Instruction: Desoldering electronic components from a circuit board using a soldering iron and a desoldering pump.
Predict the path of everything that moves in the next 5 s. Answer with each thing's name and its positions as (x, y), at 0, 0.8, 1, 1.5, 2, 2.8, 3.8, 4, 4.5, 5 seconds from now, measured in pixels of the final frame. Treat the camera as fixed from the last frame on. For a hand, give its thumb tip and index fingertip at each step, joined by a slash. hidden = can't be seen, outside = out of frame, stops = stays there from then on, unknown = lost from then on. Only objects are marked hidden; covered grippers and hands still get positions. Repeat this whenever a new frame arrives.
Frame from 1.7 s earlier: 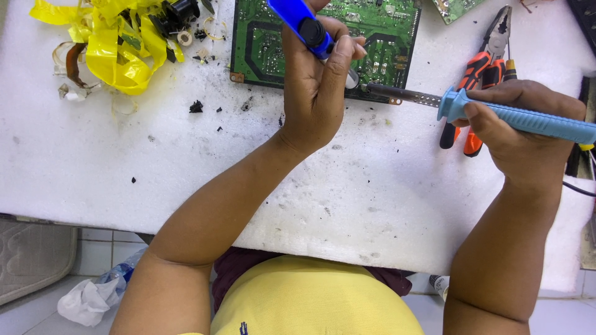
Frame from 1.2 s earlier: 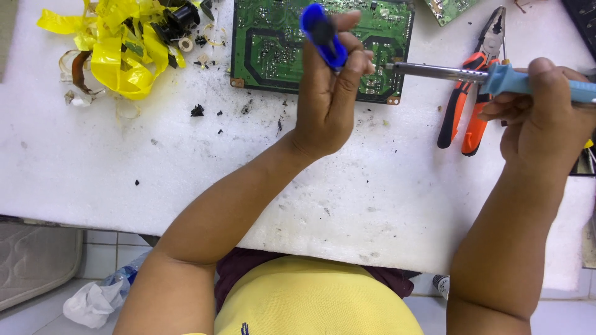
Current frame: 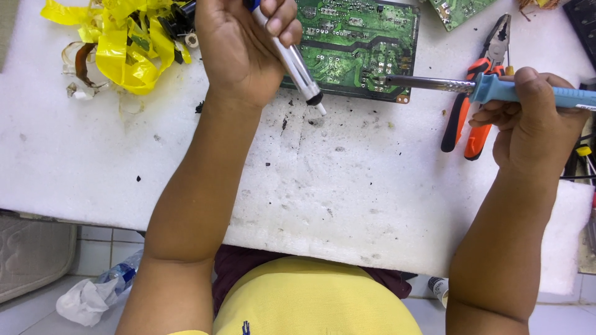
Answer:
light blue soldering iron: (494, 89) (487, 90) (486, 89) (482, 89) stops
blue and silver desoldering pump: (279, 42) (285, 46) (286, 46) (283, 38) (285, 39) (294, 37) (315, 39) (320, 40) (324, 41) (326, 29)
left hand: outside/(257, 1) outside outside/(284, 3) outside/(283, 5) outside/(284, 10) outside (319, 18)/outside (327, 22)/outside (336, 26)/outside (331, 6)/outside
right hand: (521, 74)/(512, 89) (511, 72)/(501, 88) (508, 72)/(499, 91) (503, 72)/(493, 90) (502, 73)/(495, 92) (491, 74)/(495, 84) (489, 71)/(493, 78) (488, 70)/(495, 74) (489, 70)/(494, 72) (487, 73)/(487, 76)

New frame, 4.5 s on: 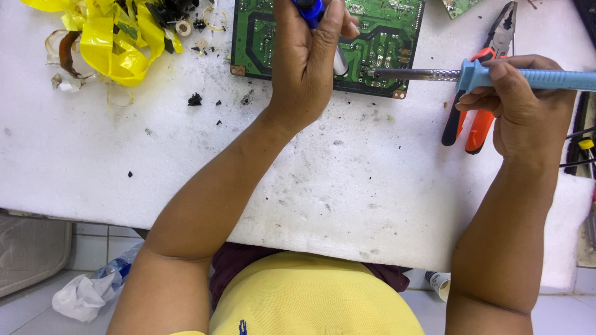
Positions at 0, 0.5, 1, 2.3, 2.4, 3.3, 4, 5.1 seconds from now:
light blue soldering iron: (482, 76) (483, 77) (484, 77) (519, 68) (514, 69) (499, 69) (500, 68) (430, 80)
blue and silver desoldering pump: (321, 28) (324, 15) (323, 20) (344, 19) (309, 12) (261, 21) (264, 17) (295, 36)
left hand: (335, 12)/outside outside outside (358, 1)/outside outside outside outside outside
right hand: (494, 60)/(499, 62) (492, 63)/(492, 66) (490, 62)/(497, 64) (548, 50)/(520, 78) (542, 51)/(515, 78) (528, 52)/(499, 76) (528, 51)/(500, 71) (390, 106)/(423, 99)

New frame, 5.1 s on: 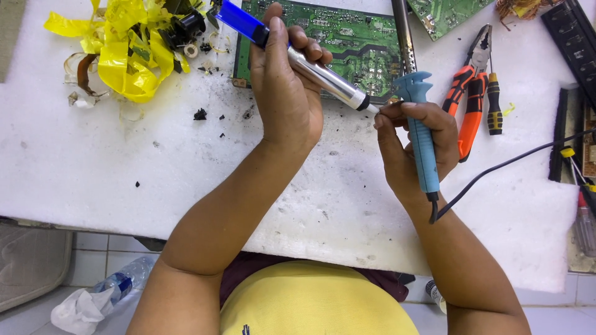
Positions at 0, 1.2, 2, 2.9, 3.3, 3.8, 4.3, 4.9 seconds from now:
light blue soldering iron: (414, 95) (415, 93) (488, 85) (465, 85) stops
blue and silver desoldering pump: (293, 58) (282, 50) (281, 33) (284, 37) (286, 37) (296, 42) (311, 42) (328, 33)
left hand: (274, 26)/(280, 7) (261, 18)/(272, 12) (284, 8)/outside (290, 11)/(294, 11) (291, 8)/outside (291, 19)/(293, 8) (319, 26)/outside (336, 4)/(336, 49)
right hand: (381, 118)/(409, 111) (388, 112)/(409, 112) (531, 74)/(493, 81) (498, 76)/(469, 78) (496, 73)/(470, 79) (489, 73)/(473, 83) (484, 72)/(471, 83) (480, 74)/(474, 83)

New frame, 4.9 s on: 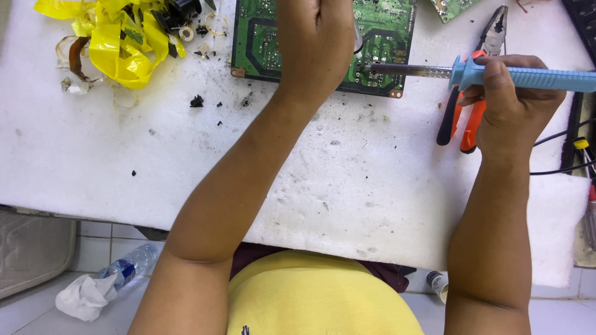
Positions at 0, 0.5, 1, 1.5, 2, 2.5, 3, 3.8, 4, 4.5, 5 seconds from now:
light blue soldering iron: (476, 74) (475, 77) (472, 81) (472, 81) (475, 78) (474, 79) (470, 81) (468, 84) (465, 84) (464, 83) (460, 85)
blue and silver desoldering pump: (328, 11) (312, 23) (320, 25) (323, 27) (323, 26) (322, 26) (322, 25) (322, 23) (322, 24) (322, 24) (316, 24)
left hand: outside/(336, 29) outside (338, 3)/outside (340, 6)/(347, 2) (341, 3)/outside (337, 4)/outside (333, 5)/outside (333, 6)/outside (332, 6)/outside (330, 5)/outside outside
right hand: (492, 58)/(485, 69) (490, 65)/(487, 69) (489, 70)/(486, 72) (488, 69)/(484, 78) (494, 60)/(487, 74) (491, 65)/(484, 75) (489, 67)/(484, 77) (487, 73)/(484, 79) (485, 73)/(481, 80) (482, 68)/(473, 77) (476, 72)/(471, 79)

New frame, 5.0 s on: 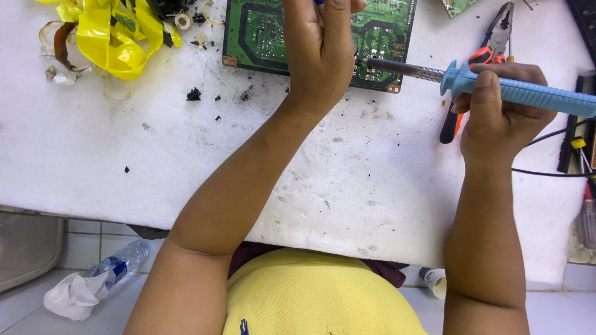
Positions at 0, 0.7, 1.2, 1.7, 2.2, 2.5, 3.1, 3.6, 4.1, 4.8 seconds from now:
light blue soldering iron: (468, 82) (478, 75) (477, 76) (475, 78) (466, 79) (472, 77) (476, 78) (480, 73) (480, 66) (481, 64)
left hand: outside outside outside outside outside outside/(343, 17) outside/(335, 29) outside/(331, 33) stops
right hand: (485, 68)/(480, 76) (505, 58)/(495, 75) (504, 59)/(494, 78) (501, 63)/(492, 78) (485, 68)/(482, 72) (496, 64)/(486, 70) (504, 63)/(490, 71) (507, 55)/(498, 76) (514, 44)/(508, 47) (513, 55)/(505, 58)

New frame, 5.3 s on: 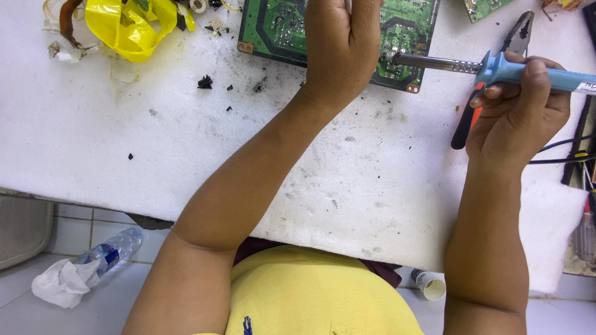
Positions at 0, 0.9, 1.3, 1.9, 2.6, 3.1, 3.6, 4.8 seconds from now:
left hand: outside/(360, 27) outside/(373, 12) outside/(373, 14) outside/(380, 8) outside/(380, 9) outside/(381, 5) outside/(377, 15) outside/(362, 34)
right hand: (537, 64)/(529, 67) (532, 62)/(525, 69) (526, 62)/(523, 68) (528, 56)/(525, 62) (526, 44)/(519, 61) (525, 52)/(510, 67) (525, 55)/(517, 65) (520, 58)/(522, 68)

